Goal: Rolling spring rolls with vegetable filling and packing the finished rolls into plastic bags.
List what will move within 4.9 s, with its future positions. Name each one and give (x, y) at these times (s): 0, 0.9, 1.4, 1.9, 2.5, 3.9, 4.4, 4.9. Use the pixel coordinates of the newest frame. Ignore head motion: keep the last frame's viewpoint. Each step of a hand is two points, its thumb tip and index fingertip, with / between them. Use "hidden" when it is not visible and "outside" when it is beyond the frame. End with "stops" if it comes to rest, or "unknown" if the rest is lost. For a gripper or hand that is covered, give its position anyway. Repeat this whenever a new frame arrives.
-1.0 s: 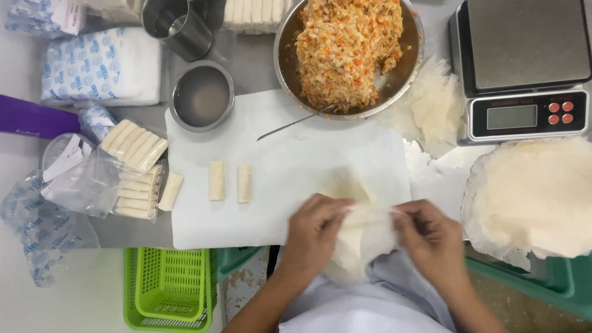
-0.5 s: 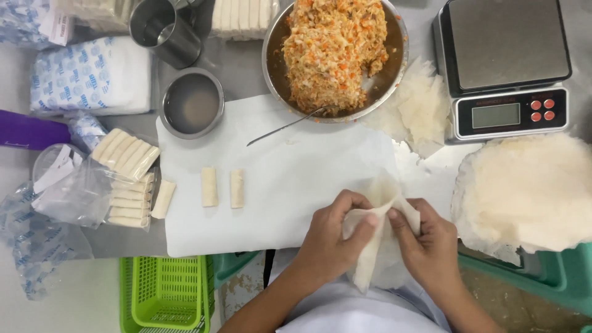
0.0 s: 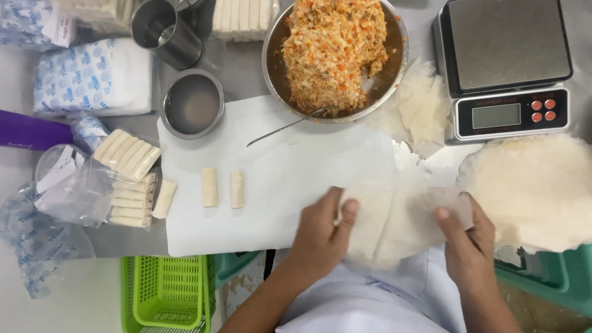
thin round spring roll wrapper: (367, 222) (335, 214) (357, 198) (347, 192) (348, 191) (369, 215) (373, 227) (369, 219)
thin round spring roll wrapper: (424, 217) (528, 187) (536, 187) (536, 187) (536, 187) hidden hidden hidden
left hand: (352, 205)/(349, 211) (321, 193)/(322, 203) (347, 195)/(342, 171) (381, 227)/(386, 230) (376, 226)/(377, 231) (380, 212)/(381, 202) (364, 217)/(379, 216) (353, 215)/(357, 205)
right hand: (437, 209)/(436, 210) (495, 205)/(491, 191) (402, 232)/(392, 225) (393, 234)/(388, 229) (396, 227)/(393, 229) (407, 221)/(411, 225) (404, 228)/(409, 211) (414, 223)/(411, 218)

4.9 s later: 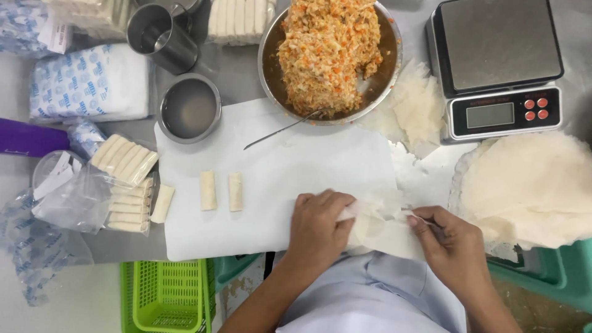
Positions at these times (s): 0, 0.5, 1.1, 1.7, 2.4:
thin round spring roll wrapper: (365, 222) (376, 225) (382, 225) (316, 208) (343, 194)
thin round spring roll wrapper: (400, 236) (397, 228) (401, 227) (439, 216) (502, 198)
left hand: (349, 217)/(353, 208) (363, 231)/(375, 215) (368, 239)/(376, 211) (313, 193)/(313, 179) (291, 221)/(309, 219)
right hand: (410, 224)/(406, 219) (392, 226)/(394, 234) (399, 229)/(395, 224) unknown

